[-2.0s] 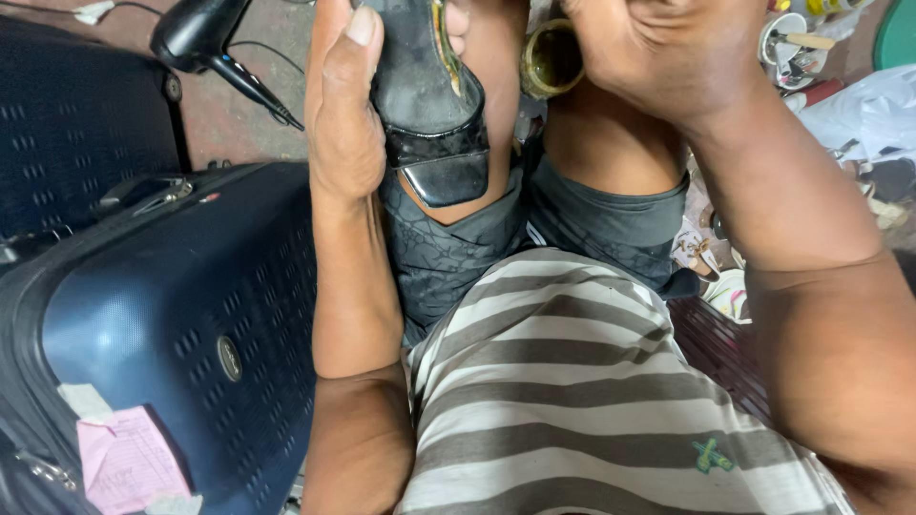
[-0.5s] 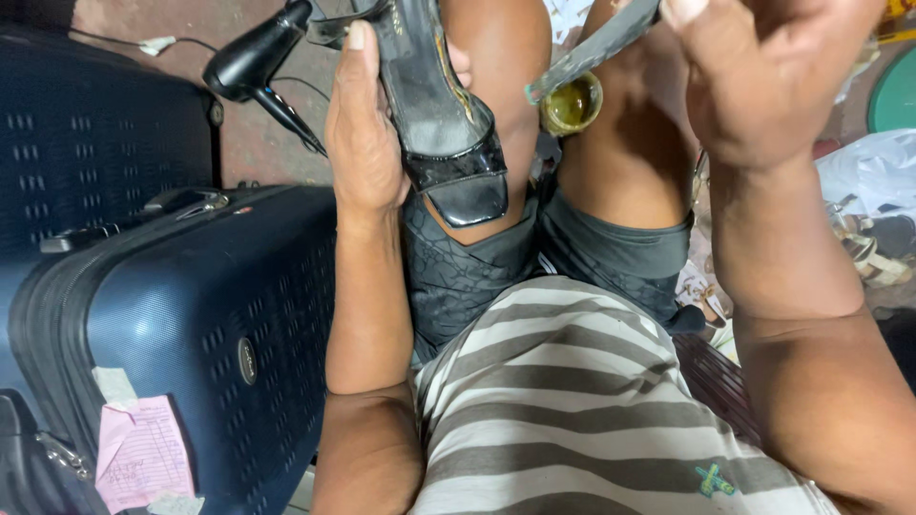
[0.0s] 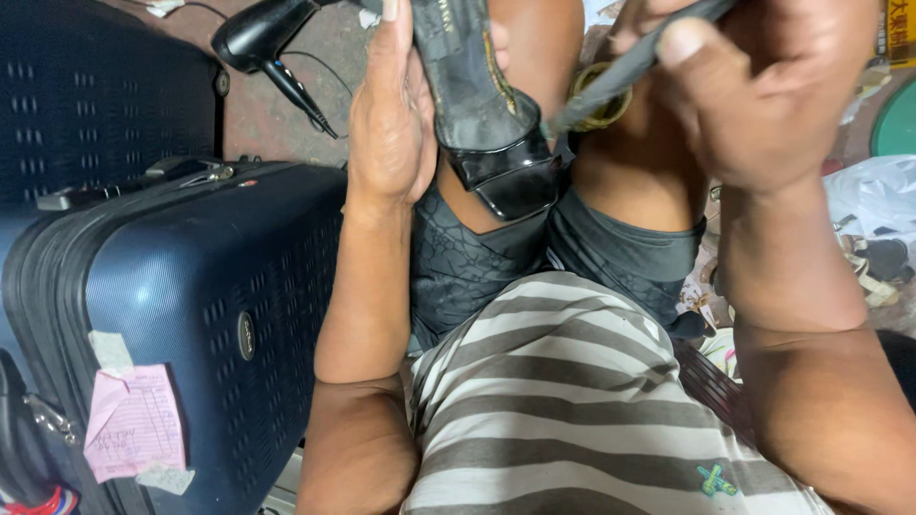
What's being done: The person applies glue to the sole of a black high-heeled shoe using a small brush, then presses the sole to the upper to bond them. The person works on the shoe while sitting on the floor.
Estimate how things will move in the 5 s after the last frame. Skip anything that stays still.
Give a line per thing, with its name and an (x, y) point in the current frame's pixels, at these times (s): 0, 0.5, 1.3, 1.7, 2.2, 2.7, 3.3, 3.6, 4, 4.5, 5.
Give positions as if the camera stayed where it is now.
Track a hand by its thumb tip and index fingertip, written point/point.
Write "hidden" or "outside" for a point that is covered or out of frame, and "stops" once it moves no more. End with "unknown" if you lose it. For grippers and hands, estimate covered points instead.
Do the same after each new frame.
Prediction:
black high-heeled shoe: (469, 83) (494, 79) (508, 98) (483, 72) (362, 17) outside outside outside outside outside outside
small glue jar: (598, 94) (598, 94) (598, 94) (598, 94) (623, 123) (662, 28) (593, 47) (564, 60) (563, 78) (543, 95) (543, 95)
thin grey glue brush: (630, 66) (649, 33) hidden hidden hidden hidden hidden hidden hidden hidden hidden
left hand: (379, 7)/(474, 16) (420, 17)/(500, 0) (471, 95)/(547, 47) (436, 57)/outside outside outside outside outside outside outside outside
right hand: (676, 41)/(666, 38) (627, 56)/(616, 65) unknown

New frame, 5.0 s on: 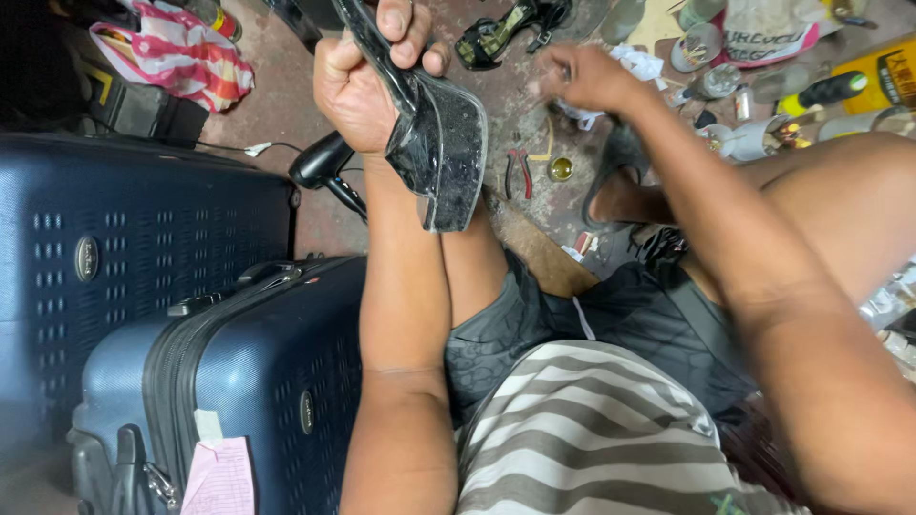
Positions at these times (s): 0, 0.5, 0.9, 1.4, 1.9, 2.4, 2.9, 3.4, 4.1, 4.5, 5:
black high-heeled shoe: (408, 107) (420, 29) (409, 22) (407, 26) (415, 35) (415, 43) (415, 44) (407, 47) (432, 54) (395, 36) (394, 10)
thin grey glue brush: hidden (606, 113) (591, 78) (585, 102) (586, 112) (586, 121) (586, 124) (605, 90) (557, 108) (543, 103) (525, 98)
left hand: (347, 41)/(371, 27) outside outside outside outside outside outside outside (381, 2)/outside (264, 96)/(283, 35) (278, 62)/(361, 30)
right hand: (533, 91)/(539, 64) (568, 1)/(546, 5) (545, 99)/(489, 63) (528, 139)/(474, 68) (536, 155)/(478, 93) (533, 164)/(475, 109) (532, 166)/(475, 112) (547, 139)/(496, 73) (501, 147)/(495, 59) (479, 131)/(475, 49) (460, 133)/(476, 64)

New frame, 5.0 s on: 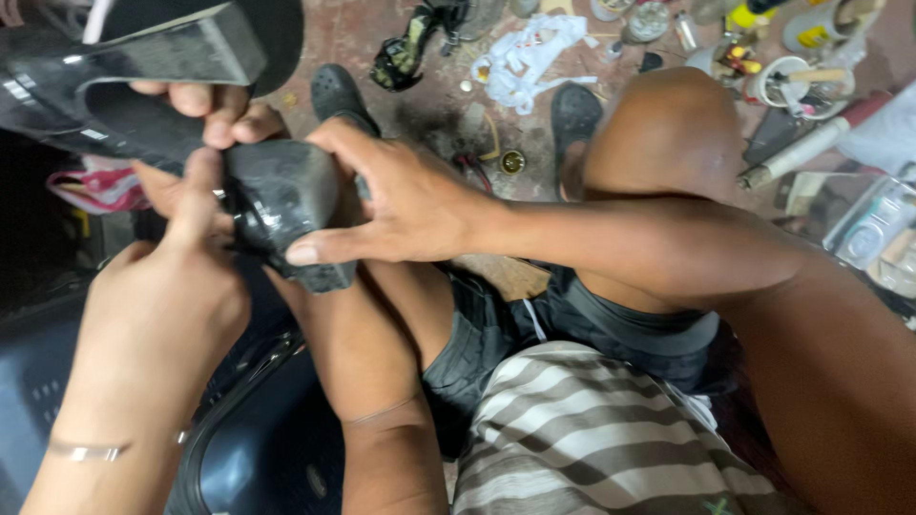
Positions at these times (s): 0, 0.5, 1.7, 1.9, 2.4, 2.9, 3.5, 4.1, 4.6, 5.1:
black high-heeled shoe: (193, 150) (206, 163) (264, 157) (267, 163) (273, 154) (273, 157) (282, 148) (298, 150) (295, 134) (268, 118)
thin grey glue brush: (361, 186) (368, 187) (399, 150) (400, 159) (393, 162) (396, 161) (379, 161) (452, 199) (420, 189) (407, 176)
left hand: (111, 237)/(187, 163) (174, 204)/(140, 122) (198, 140)/(195, 110) (171, 128)/(177, 103) (178, 130)/(178, 119) (170, 124)/(178, 116) (184, 116)/(194, 123) (180, 108)/(195, 119) (204, 93)/(208, 76) (179, 78)/(176, 32)
right hand: (293, 263)/(300, 167) (312, 258)/(302, 154) (335, 179)/(315, 114) (351, 199)/(323, 122) (351, 188)/(312, 128) (350, 195)/(306, 119) (342, 198)/(296, 106) (356, 186)/(300, 99) (354, 171)/(296, 99) (347, 173)/(288, 86)

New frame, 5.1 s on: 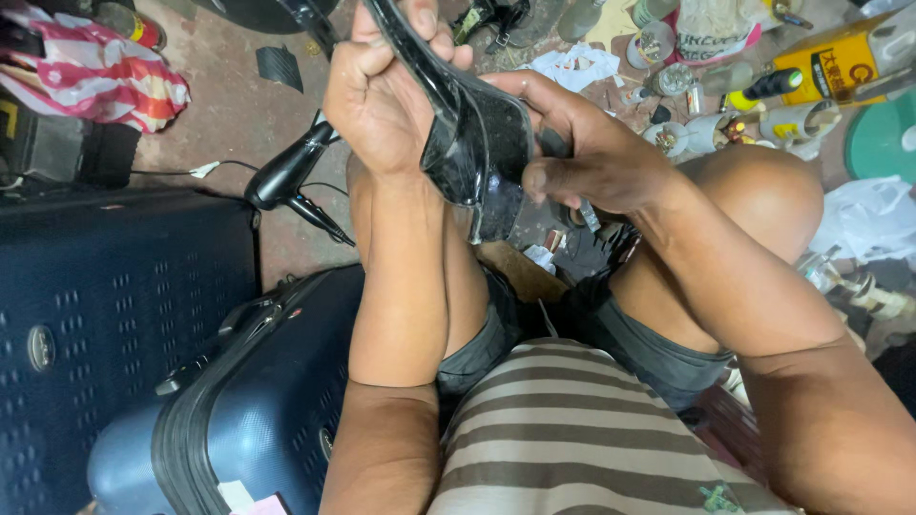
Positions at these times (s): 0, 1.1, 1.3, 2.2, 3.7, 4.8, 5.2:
black high-heeled shoe: (455, 112) (460, 76) (467, 77) (471, 76) (510, 54) (506, 67) (500, 74)
thin grey glue brush: (580, 203) (566, 161) (565, 166) (570, 180) (597, 212) (583, 202) (579, 193)
left hand: (379, 46)/(399, 2) (382, 28)/outside (388, 21)/(396, 2) (375, 13)/(393, 50) (427, 16)/outside outside (447, 4)/(451, 9)
right hand: (521, 186)/(477, 84) (546, 72)/(488, 100) (552, 61)/(486, 112) (554, 66)/(479, 99) (618, 29)/(513, 83) (549, 91)/(523, 44) (535, 92)/(522, 38)

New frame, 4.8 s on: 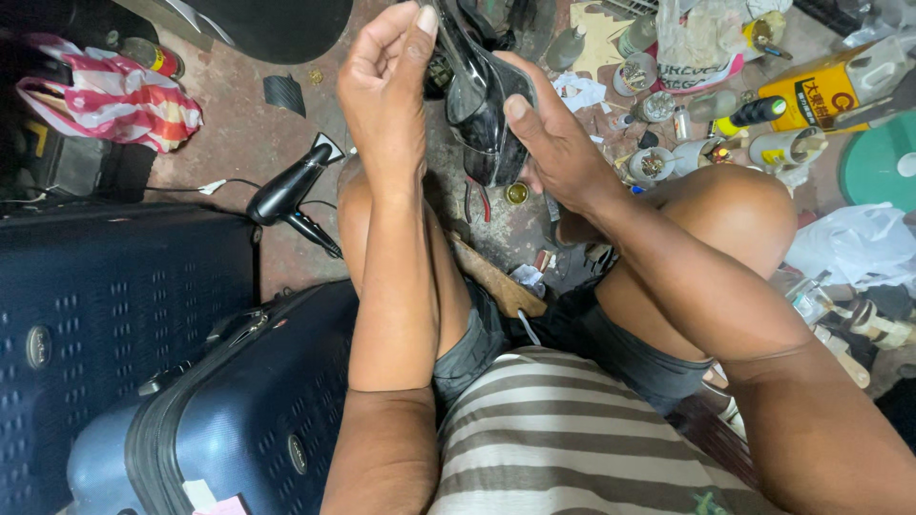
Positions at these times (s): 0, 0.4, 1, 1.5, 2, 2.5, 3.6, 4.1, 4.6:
black high-heeled shoe: (479, 83) (475, 89) (473, 95) (478, 96) (477, 94) (525, 101) (459, 204) (445, 198) (435, 194)
thin grey glue brush: (552, 209) (549, 200) (547, 198) (553, 197) (565, 196) hidden (546, 175) (531, 188) (517, 177)
left hand: (425, 22)/(420, 7) (425, 27)/(431, 32) (420, 36)/(423, 32) (412, 34)/(422, 32) (407, 31)/(393, 41) (428, 91)/(402, 35) (436, 269)/(425, 260) (455, 236)/(431, 229) (426, 228)/(418, 229)
right hand: (515, 103)/(497, 63) (503, 105)/(496, 58) (505, 100)/(488, 62) (507, 98)/(489, 62) (522, 92)/(489, 66) (591, 62)/(540, 81) (523, 112)/(504, 153) (477, 113)/(488, 162) (463, 105)/(468, 158)

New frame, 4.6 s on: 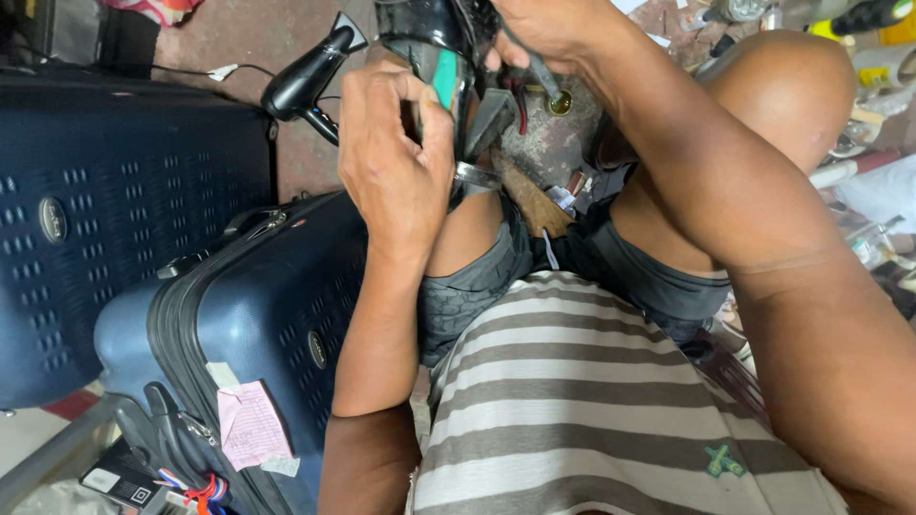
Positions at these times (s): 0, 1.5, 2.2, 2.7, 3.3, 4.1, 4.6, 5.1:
black high-heeled shoe: (441, 74) outside outside outside outside outside stops
thin grey glue brush: (538, 69) outside outside outside (538, 8) (542, 6) outside hidden
left hand: (427, 102)/(416, 100) (536, 15)/outside outside (515, 0)/outside outside outside (492, 34)/outside outside
right hand: outside/(482, 43) outside outside outside outside outside outside outside

